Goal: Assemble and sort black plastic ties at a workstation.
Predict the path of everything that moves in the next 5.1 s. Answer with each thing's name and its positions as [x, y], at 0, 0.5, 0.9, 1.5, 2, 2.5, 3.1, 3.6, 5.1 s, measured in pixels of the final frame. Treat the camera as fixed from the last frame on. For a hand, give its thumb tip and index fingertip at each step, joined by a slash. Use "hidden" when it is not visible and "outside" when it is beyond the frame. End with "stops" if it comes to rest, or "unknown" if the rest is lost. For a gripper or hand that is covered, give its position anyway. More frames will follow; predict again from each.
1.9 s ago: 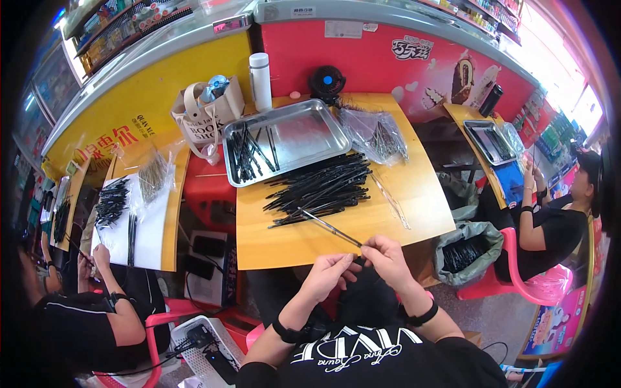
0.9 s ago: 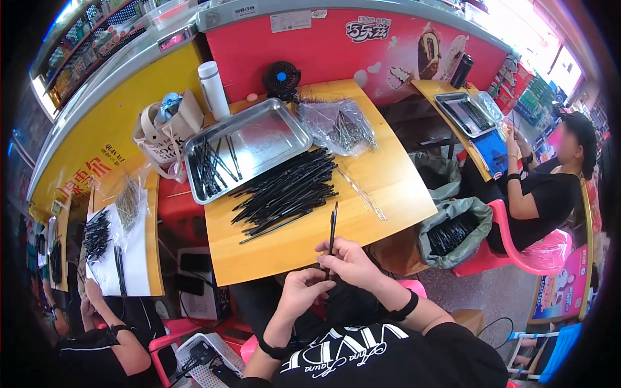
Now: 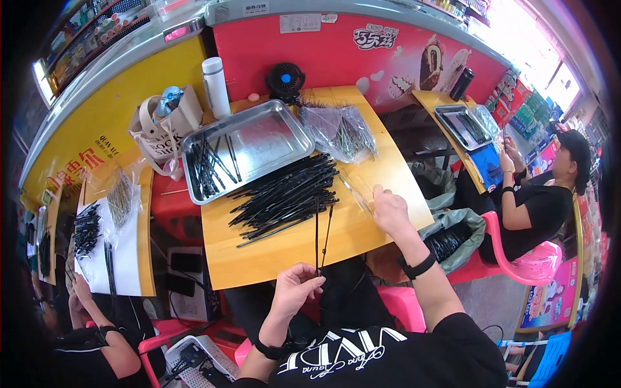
black hinged plastic rib: [321, 241] [321, 229] [312, 232] [315, 240] [315, 239] [324, 249] [324, 248] [322, 248] hidden
thin metal wire: [361, 196] [344, 235] [326, 274] [327, 246] [325, 253] [332, 250] [335, 255] [336, 251] hidden
left hand: [322, 279]/[319, 275] [329, 271]/[327, 266] [321, 269]/[319, 264] [323, 280]/[318, 263] [322, 282]/[318, 263] [305, 287]/[306, 275] [315, 276]/[311, 275] [313, 273]/[308, 272] [270, 263]/[271, 255]
right hand: [381, 206]/[381, 197] [347, 277]/[344, 268] [334, 281]/[329, 268] [330, 242]/[326, 241] [327, 245]/[323, 244] [354, 214]/[346, 226] [352, 229]/[344, 238] [325, 258]/[325, 248] [310, 232]/[308, 227]

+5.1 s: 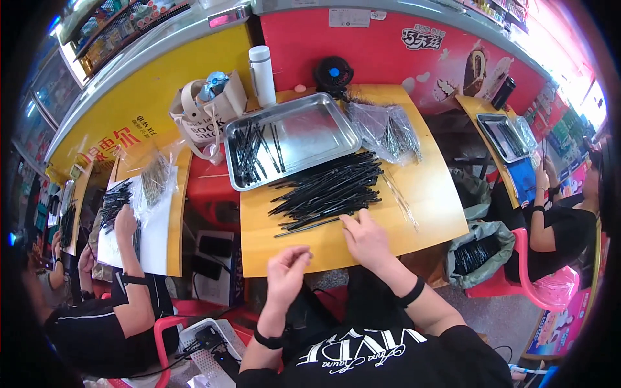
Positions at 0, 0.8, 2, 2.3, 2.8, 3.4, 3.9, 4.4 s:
black hinged plastic rib: [312, 225] [331, 268] [341, 259] [341, 254] [321, 246] [336, 240] [375, 237] [334, 238]
thin metal wire: hidden hidden hidden hidden [397, 196] [389, 231] [388, 287] [374, 261]
left hand: [306, 256]/[308, 248] [343, 284]/[348, 280] [350, 281]/[361, 270] [342, 269]/[352, 272] [338, 275]/[345, 266] [351, 273]/[359, 265] [379, 273]/[387, 269] [346, 267]/[352, 258]
right hand: [349, 230]/[348, 224] [357, 277]/[356, 268] [354, 282]/[348, 284] [386, 246]/[388, 240] [398, 230]/[397, 223] [401, 255]/[403, 248] [394, 275]/[392, 265] [391, 243]/[387, 245]

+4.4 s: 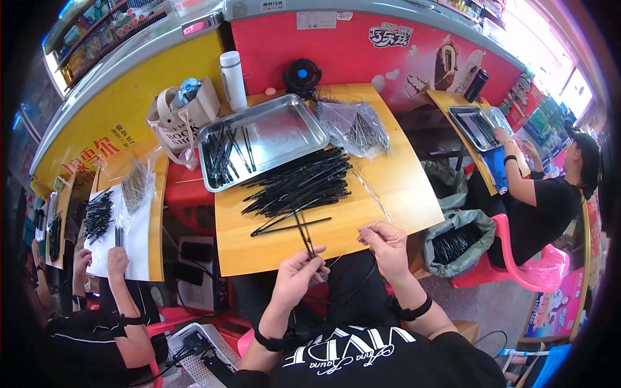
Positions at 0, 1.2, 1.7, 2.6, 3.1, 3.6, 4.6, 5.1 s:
black hinged plastic rib: [305, 233] [324, 234] [336, 236] [335, 243] [336, 244] [335, 243] [217, 149] hidden
thin metal wire: [345, 252] [332, 248] [343, 242] [341, 253] [343, 250] [347, 250] hidden hidden
left hand: [319, 261]/[325, 251] [328, 274]/[323, 260] [325, 277]/[323, 263] [323, 270]/[321, 267] [325, 267]/[319, 267] [326, 269]/[320, 266] [226, 169]/[221, 155] [251, 230]/[248, 218]
right hand: [361, 234]/[357, 235] [336, 234]/[334, 241] [342, 230]/[338, 235] [354, 233]/[348, 241] [346, 240]/[344, 233] [335, 254]/[334, 247] [342, 232]/[342, 224] [329, 248]/[321, 242]

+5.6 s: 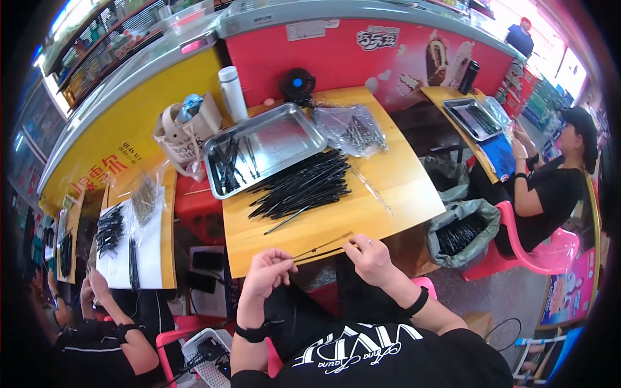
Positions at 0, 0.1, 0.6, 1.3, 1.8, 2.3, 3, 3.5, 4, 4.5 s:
black hinged plastic rib: [320, 250] [329, 249] [349, 238] [314, 234] [320, 232] [345, 231] [324, 232] [316, 230] [323, 233] [326, 234]
thin metal wire: hidden hidden hidden [368, 186] [372, 188] [351, 262] [346, 255] [354, 227] [339, 227] [341, 226]
left hand: [290, 261]/[290, 258] [298, 266]/[297, 264] [328, 274]/[327, 270] [317, 270]/[315, 263] [324, 268]/[319, 263] [340, 268]/[341, 261] [330, 267]/[328, 263] [323, 269]/[320, 252] [329, 272]/[328, 247] [331, 273]/[331, 249]
right hand: [354, 252]/[347, 245] [355, 247]/[351, 240] [347, 232]/[345, 231] [382, 195]/[384, 186] [390, 210]/[391, 205] [352, 263]/[348, 261] [351, 234]/[349, 236] [367, 211]/[366, 208] [338, 235]/[335, 235] [338, 237]/[336, 237]

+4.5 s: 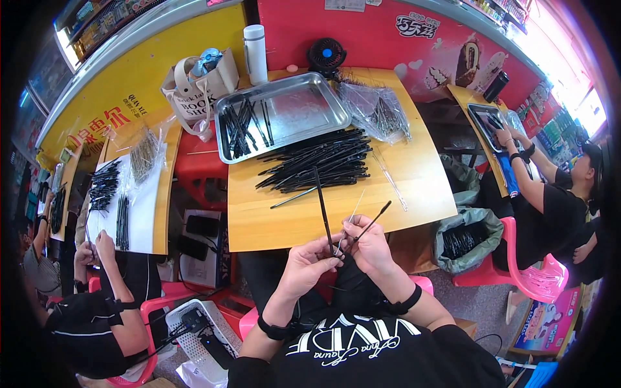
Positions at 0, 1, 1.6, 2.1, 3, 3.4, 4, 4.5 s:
black hinged plastic rib: [340, 218] [354, 226] [355, 229] [353, 226] [293, 172] [236, 120] hidden hidden
black hinged plastic rib: [295, 198] [295, 198] [295, 198] [295, 198] [295, 198] [295, 198] [309, 192] [329, 201]
thin metal wire: [354, 211] [361, 237] [362, 240] [366, 232] hidden hidden hidden hidden
left hand: [338, 260]/[342, 235] [338, 255]/[338, 254] [338, 254]/[335, 251] [337, 252]/[334, 249] [289, 212]/[289, 191] [233, 143]/[232, 132] [295, 203]/[293, 199] [300, 213]/[301, 209]
right hand: [349, 223]/[347, 222] [386, 216]/[378, 223] [388, 220]/[380, 227] [354, 239]/[356, 229] [369, 209]/[370, 204] stops

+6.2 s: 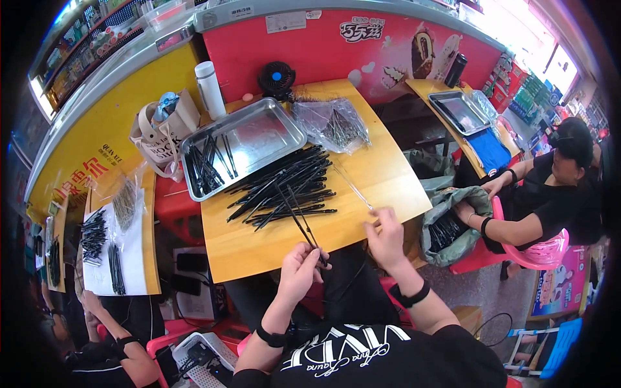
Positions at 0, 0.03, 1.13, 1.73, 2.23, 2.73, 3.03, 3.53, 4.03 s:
black hinged plastic rib: [303, 223] [302, 222] [311, 223] [308, 224] [303, 223] [324, 233] [319, 237] [288, 230] [305, 231]
thin metal wire: [357, 192] [360, 195] [361, 197] [351, 200] [357, 205] [330, 270] [326, 263] [330, 242] [323, 221]
left hand: [319, 251]/[324, 251] [319, 253]/[323, 252] [318, 258]/[321, 252] [311, 260]/[312, 255] [312, 259]/[316, 254] [323, 269]/[327, 266] [321, 273]/[327, 270] [302, 265]/[302, 255] [313, 272]/[312, 249]
right hand: [363, 229]/[369, 219] [369, 220]/[376, 209] [380, 209]/[381, 205] [366, 215]/[368, 213] [373, 220]/[377, 217] [330, 249]/[323, 247] [318, 247]/[318, 251] [342, 220]/[344, 219] [321, 236]/[320, 233]

